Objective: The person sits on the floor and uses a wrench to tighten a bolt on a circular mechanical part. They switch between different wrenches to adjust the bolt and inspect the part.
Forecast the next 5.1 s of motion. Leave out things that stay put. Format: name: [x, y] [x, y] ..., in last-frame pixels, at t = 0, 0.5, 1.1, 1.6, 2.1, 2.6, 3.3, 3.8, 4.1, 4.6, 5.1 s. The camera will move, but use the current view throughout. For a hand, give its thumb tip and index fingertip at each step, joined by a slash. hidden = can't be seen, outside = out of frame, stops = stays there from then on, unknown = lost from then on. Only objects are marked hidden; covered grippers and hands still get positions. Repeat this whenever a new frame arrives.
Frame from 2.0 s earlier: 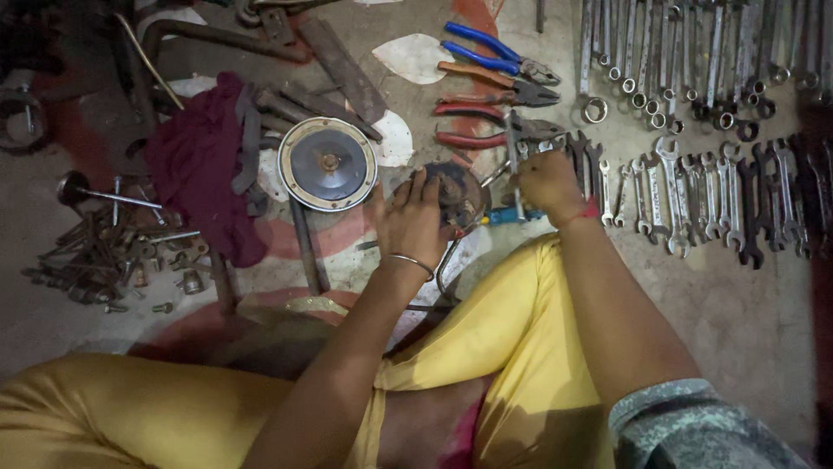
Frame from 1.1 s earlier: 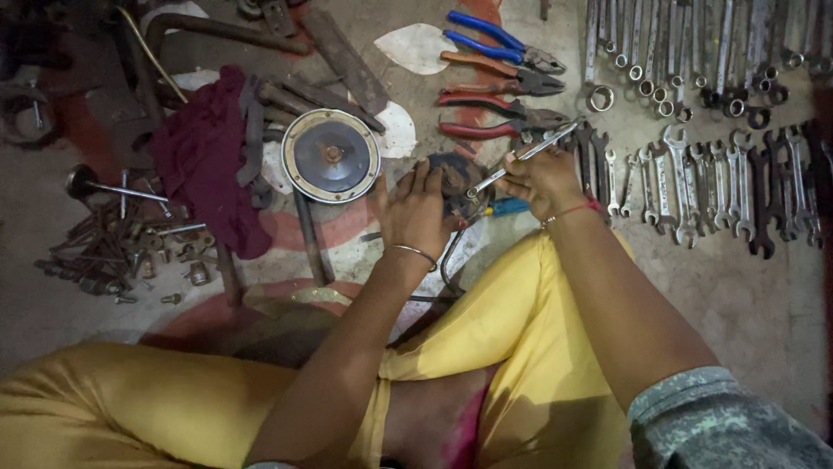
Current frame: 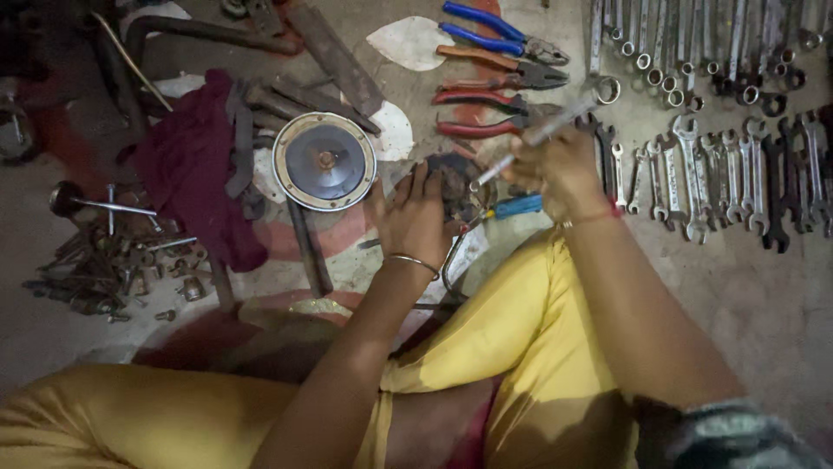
silver ring wrench: [536, 138] [540, 171] [522, 147] [446, 108] [545, 175] [531, 157] [452, 110] [536, 169] [534, 167] [473, 126] [536, 158]
right hand: [514, 137]/[524, 132] [523, 171]/[529, 166] [505, 154]/[514, 143] [444, 127]/[430, 112] [526, 173]/[531, 168] [512, 161]/[517, 153] [451, 121]/[454, 113] [516, 164]/[522, 162] [516, 165]/[520, 164] [473, 135]/[456, 120] [522, 153]/[529, 145]

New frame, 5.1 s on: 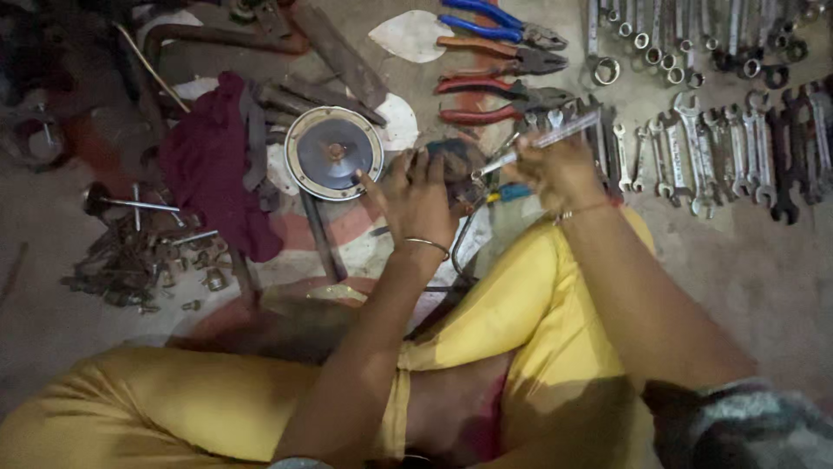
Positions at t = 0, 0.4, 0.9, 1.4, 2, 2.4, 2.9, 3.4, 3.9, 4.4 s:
silver ring wrench: [538, 143] [542, 151] [525, 131] [444, 122] [543, 155] [545, 153] [544, 148] [468, 118] [546, 145] [543, 147]
right hand: [524, 139]/[530, 131] [521, 149]/[525, 147] [511, 136]/[514, 129] [449, 135]/[437, 129] [526, 151]/[535, 148] [525, 150]/[535, 148] [524, 151]/[530, 147] [465, 130]/[448, 120] [527, 143]/[535, 138] [524, 146]/[530, 143]

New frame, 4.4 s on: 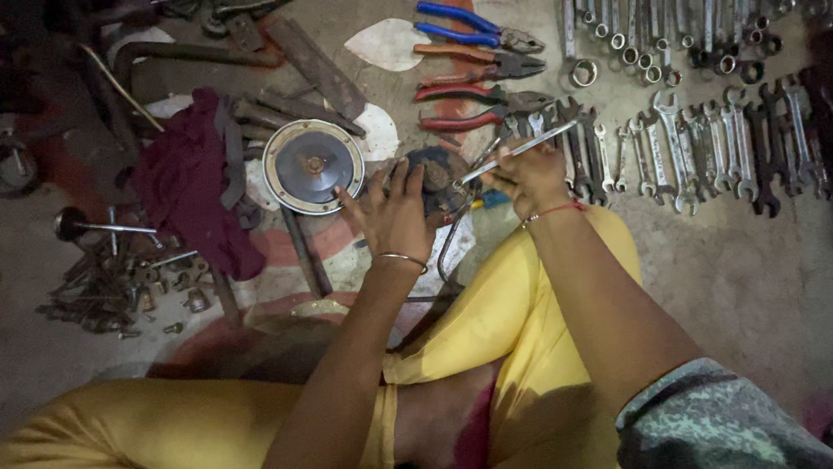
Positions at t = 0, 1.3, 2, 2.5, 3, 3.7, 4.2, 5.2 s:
silver ring wrench: [518, 152] [489, 131] stops
left hand: [446, 222]/[417, 170] [443, 221]/[414, 167] [439, 221]/[412, 170] [437, 223]/[413, 171] [429, 222]/[410, 170] [435, 221]/[410, 169] [429, 223]/[411, 168] [428, 227]/[412, 171]
right hand: [499, 152]/[505, 148] [469, 186]/[475, 178] [454, 193]/[459, 184] [448, 190]/[458, 179] [452, 194]/[451, 185] [449, 190]/[459, 182] [450, 189]/[455, 182] [456, 187]/[460, 183]

